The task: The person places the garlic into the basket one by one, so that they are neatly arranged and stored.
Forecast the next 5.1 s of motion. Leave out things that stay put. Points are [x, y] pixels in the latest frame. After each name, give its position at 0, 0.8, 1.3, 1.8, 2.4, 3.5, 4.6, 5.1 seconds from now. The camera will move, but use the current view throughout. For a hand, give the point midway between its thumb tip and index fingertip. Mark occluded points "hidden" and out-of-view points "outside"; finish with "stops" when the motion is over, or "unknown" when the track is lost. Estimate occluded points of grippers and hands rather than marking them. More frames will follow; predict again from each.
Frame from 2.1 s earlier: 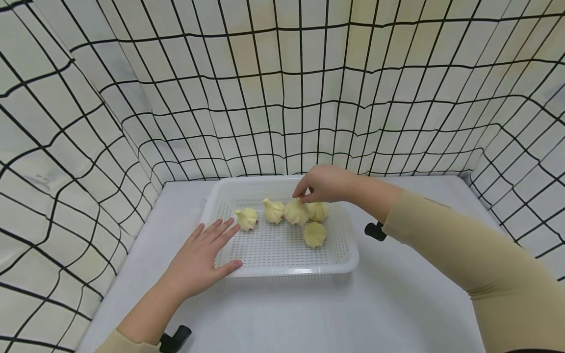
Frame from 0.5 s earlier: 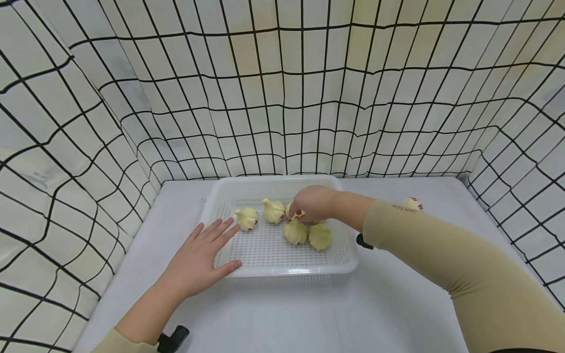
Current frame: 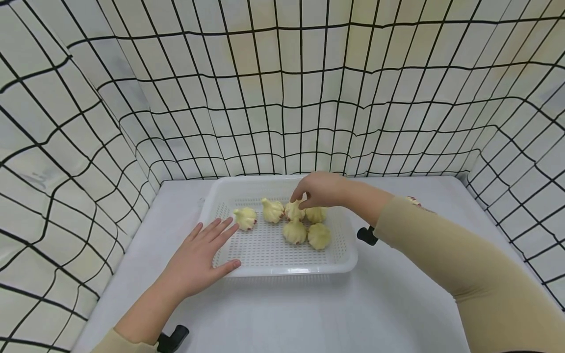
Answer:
pale yellow garlic bulb: hidden [427, 236] [427, 236] [427, 236] [431, 231] [412, 241] [413, 235] [413, 235]
right hand: [285, 207] [336, 202] [396, 216] [417, 225] [416, 230] [402, 233] [418, 226] [409, 221]

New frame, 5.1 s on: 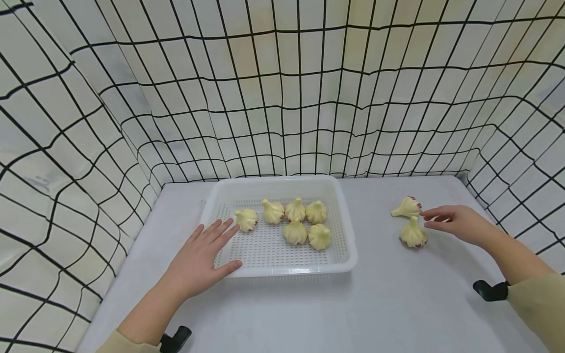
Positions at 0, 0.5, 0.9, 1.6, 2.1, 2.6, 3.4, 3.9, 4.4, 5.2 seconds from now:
pale yellow garlic bulb: [413, 234] [413, 235] [413, 235] [411, 226] [384, 200] [334, 186] [275, 199] [271, 219] [272, 230] [272, 232]
right hand: [410, 221] [399, 221] [400, 221] [400, 215] [374, 189] [325, 176] [259, 187] [259, 209] [260, 219] [261, 213]

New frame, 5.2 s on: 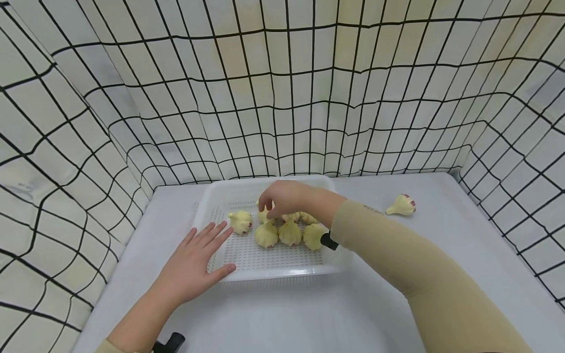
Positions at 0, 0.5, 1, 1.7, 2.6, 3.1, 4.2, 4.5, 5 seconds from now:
pale yellow garlic bulb: [403, 205] [403, 205] [403, 205] [403, 205] [399, 206] [397, 206] [387, 219] stops
right hand: [254, 215] [278, 193] [322, 193] [385, 201] [386, 204] [384, 206] [381, 215] [382, 212] [389, 207]

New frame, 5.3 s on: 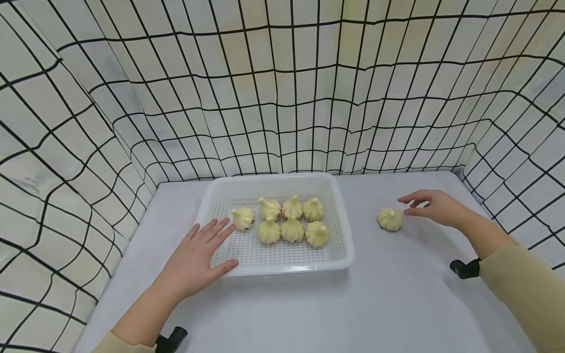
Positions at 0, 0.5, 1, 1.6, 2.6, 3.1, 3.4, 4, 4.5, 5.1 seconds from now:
pale yellow garlic bulb: [389, 219] [389, 219] [392, 219] [388, 210] [316, 177] [269, 191] [256, 205] [247, 225] [244, 231] [243, 231]
right hand: [389, 207] [378, 215] [381, 215] [380, 200] [309, 165] [258, 178] [242, 192] [233, 214] stops

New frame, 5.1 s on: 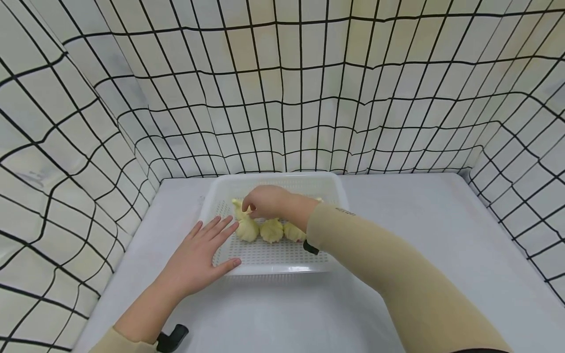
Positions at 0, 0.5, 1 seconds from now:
right hand: [237, 215] [241, 201] [263, 193]

